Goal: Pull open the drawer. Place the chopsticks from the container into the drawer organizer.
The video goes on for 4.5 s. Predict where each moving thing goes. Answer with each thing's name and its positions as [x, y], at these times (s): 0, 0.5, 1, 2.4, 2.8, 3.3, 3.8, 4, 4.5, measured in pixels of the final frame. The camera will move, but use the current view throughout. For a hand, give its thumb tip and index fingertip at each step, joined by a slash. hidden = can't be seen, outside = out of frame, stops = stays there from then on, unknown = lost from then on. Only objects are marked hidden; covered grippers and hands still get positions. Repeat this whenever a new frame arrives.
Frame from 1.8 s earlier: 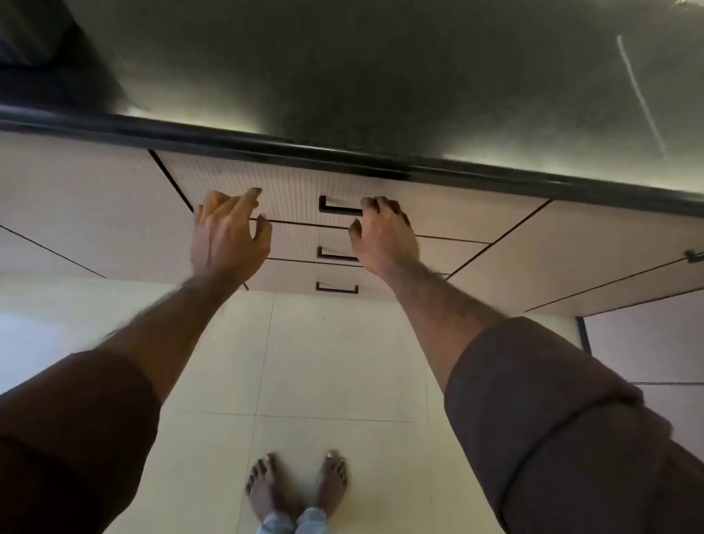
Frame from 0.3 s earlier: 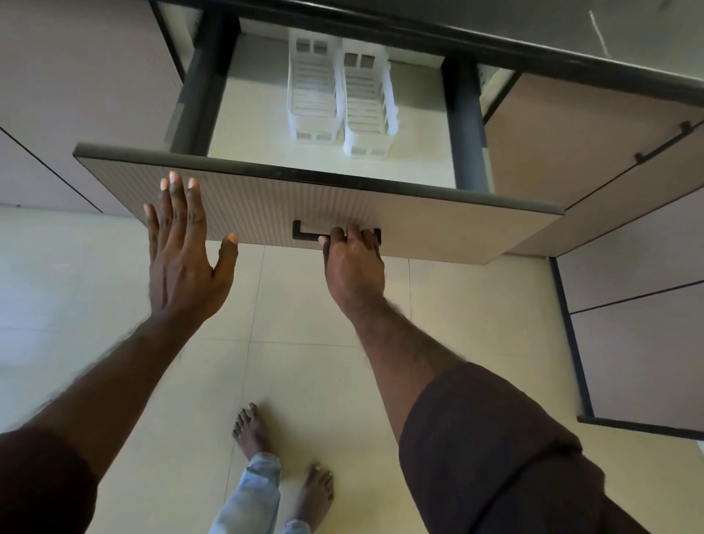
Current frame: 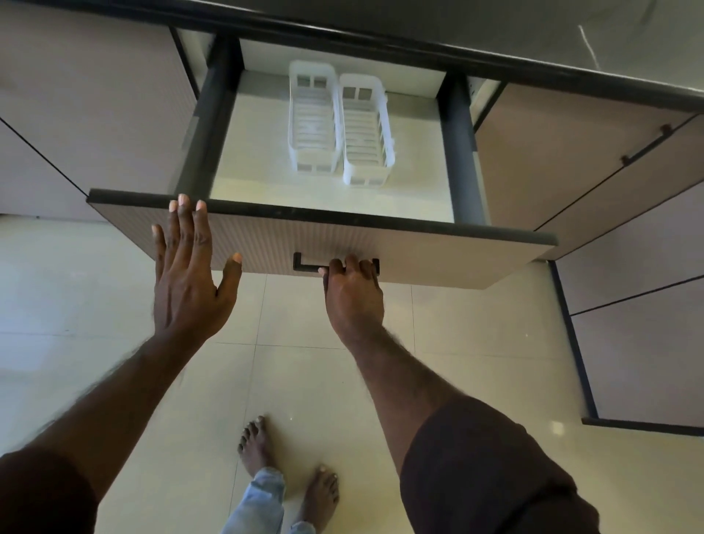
kitchen drawer with black handle: [330, 193] [354, 179] stops
left hand: [236, 250]/[193, 203] [246, 247]/[204, 186] [244, 207]/[180, 111] outside outside outside outside outside outside
right hand: [323, 282]/[338, 272] [311, 279]/[327, 286] [312, 202]/[332, 191] outside outside outside outside outside outside

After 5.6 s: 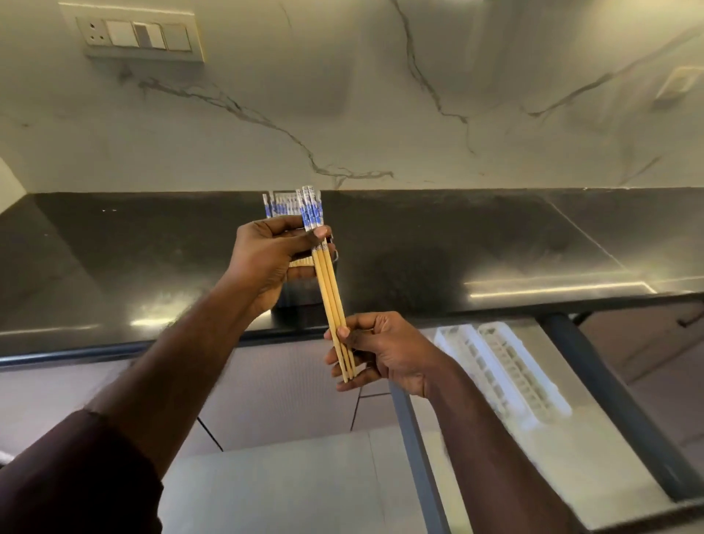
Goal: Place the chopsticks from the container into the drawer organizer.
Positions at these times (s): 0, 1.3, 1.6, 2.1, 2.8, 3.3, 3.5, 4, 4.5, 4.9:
bunch of blue-patterned wooden chopsticks: [328, 286] [487, 377] [468, 375] [461, 383] stops
left hand: [322, 232]/[320, 222] [489, 363]/[475, 354] [479, 367]/[465, 340] [484, 388]/[470, 372] [495, 359]/[488, 347] [480, 264]/[470, 237] [408, 242]/[395, 210] [240, 228]/[231, 196] [259, 234]/[253, 214] [272, 220]/[273, 209]
right hand: [339, 330]/[326, 337] [512, 400]/[510, 401] [480, 392]/[482, 394] [479, 396]/[479, 397] [505, 365]/[499, 356] [491, 276]/[487, 270] [426, 246]/[423, 239] [258, 238]/[257, 227] [275, 241]/[278, 229] [280, 233]/[279, 220]

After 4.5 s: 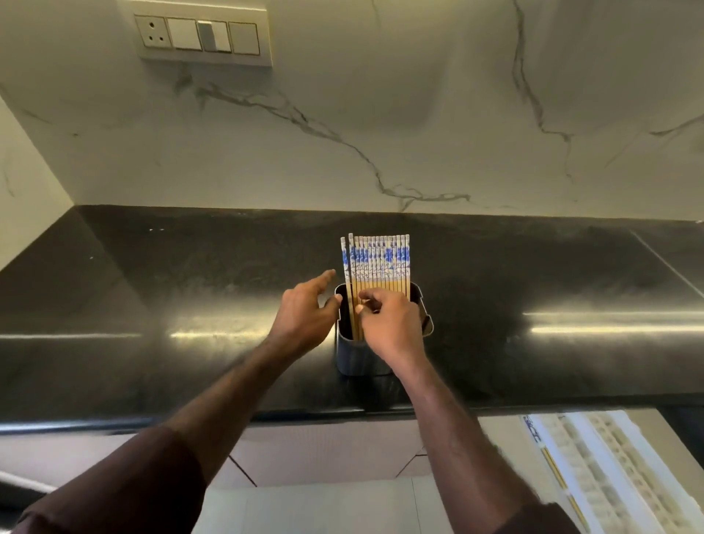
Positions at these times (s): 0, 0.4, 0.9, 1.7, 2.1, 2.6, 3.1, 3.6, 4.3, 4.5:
bunch of blue-patterned wooden chopsticks: [351, 286] [351, 286] [348, 292] [329, 232] [370, 339] [602, 446] outside [632, 503] [569, 468] [567, 470]
left hand: [339, 294]/[330, 265] [350, 270]/[350, 253] [350, 265]/[351, 264] [326, 171]/[327, 166] [364, 285]/[372, 276] [632, 399]/[619, 385] outside [621, 465]/[596, 451] [584, 464]/[571, 435] [585, 475]/[573, 442]
right hand: [360, 305]/[361, 287] [360, 289]/[358, 270] [353, 289]/[351, 279] [336, 291]/[330, 291] [373, 421]/[367, 412] outside outside outside [592, 495]/[600, 494] [592, 499]/[597, 494]

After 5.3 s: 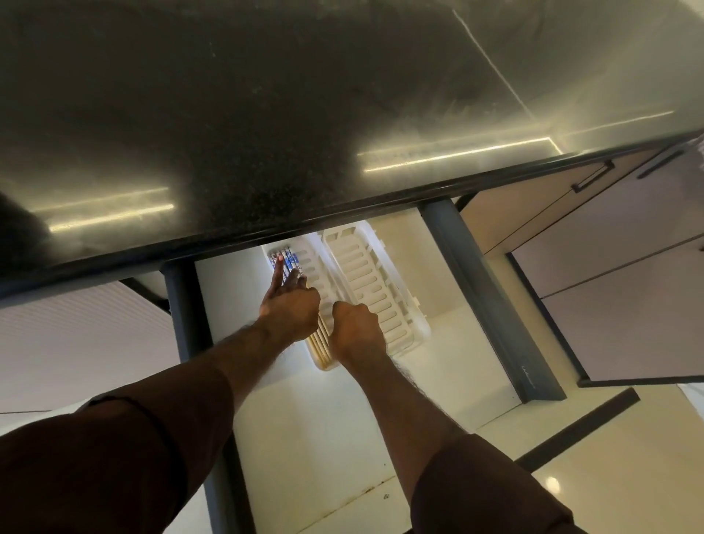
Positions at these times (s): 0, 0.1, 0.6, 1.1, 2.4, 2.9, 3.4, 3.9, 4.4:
left hand: [318, 310]/[310, 293] [324, 318]/[313, 296] [325, 309]/[331, 268] unknown
right hand: [327, 319]/[334, 314] [335, 316]/[341, 310] [354, 332]/[360, 299] unknown

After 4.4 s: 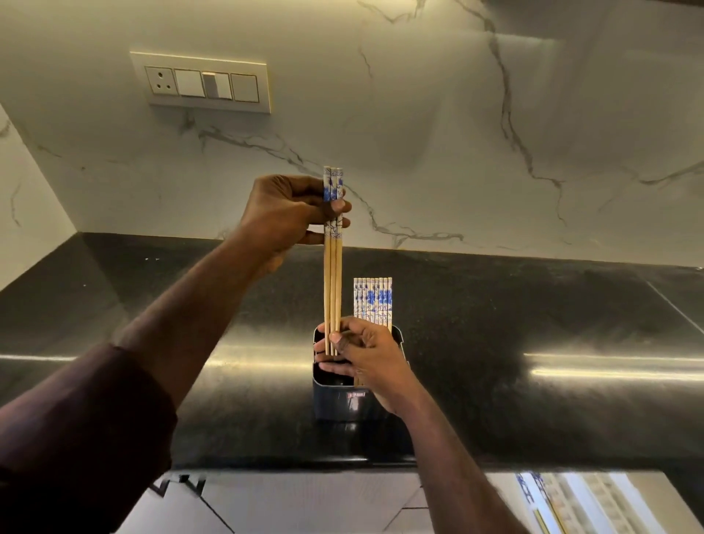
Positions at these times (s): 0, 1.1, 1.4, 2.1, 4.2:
bunch of blue-patterned wooden chopsticks: [333, 262] outside outside outside outside
left hand: [342, 207]/[343, 194] outside outside outside outside/[576, 513]
right hand: [334, 338]/[322, 332] outside outside outside outside

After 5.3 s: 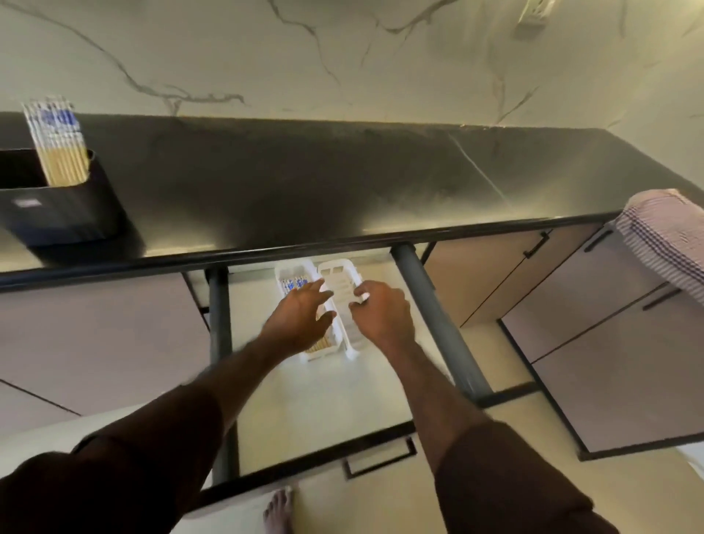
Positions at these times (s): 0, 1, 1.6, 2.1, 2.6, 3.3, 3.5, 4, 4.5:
bunch of blue-patterned wooden chopsticks: hidden hidden [47, 156] [47, 156] [45, 154] [21, 139] outside outside outside
left hand: [334, 312]/[331, 290] outside outside [7, 136]/[21, 124] [31, 122]/[26, 107] [8, 97]/[5, 86] outside outside outside
right hand: [350, 301]/[356, 289] outside outside [36, 150]/[42, 135] [38, 147]/[44, 142] [9, 132]/[18, 130] outside outside outside

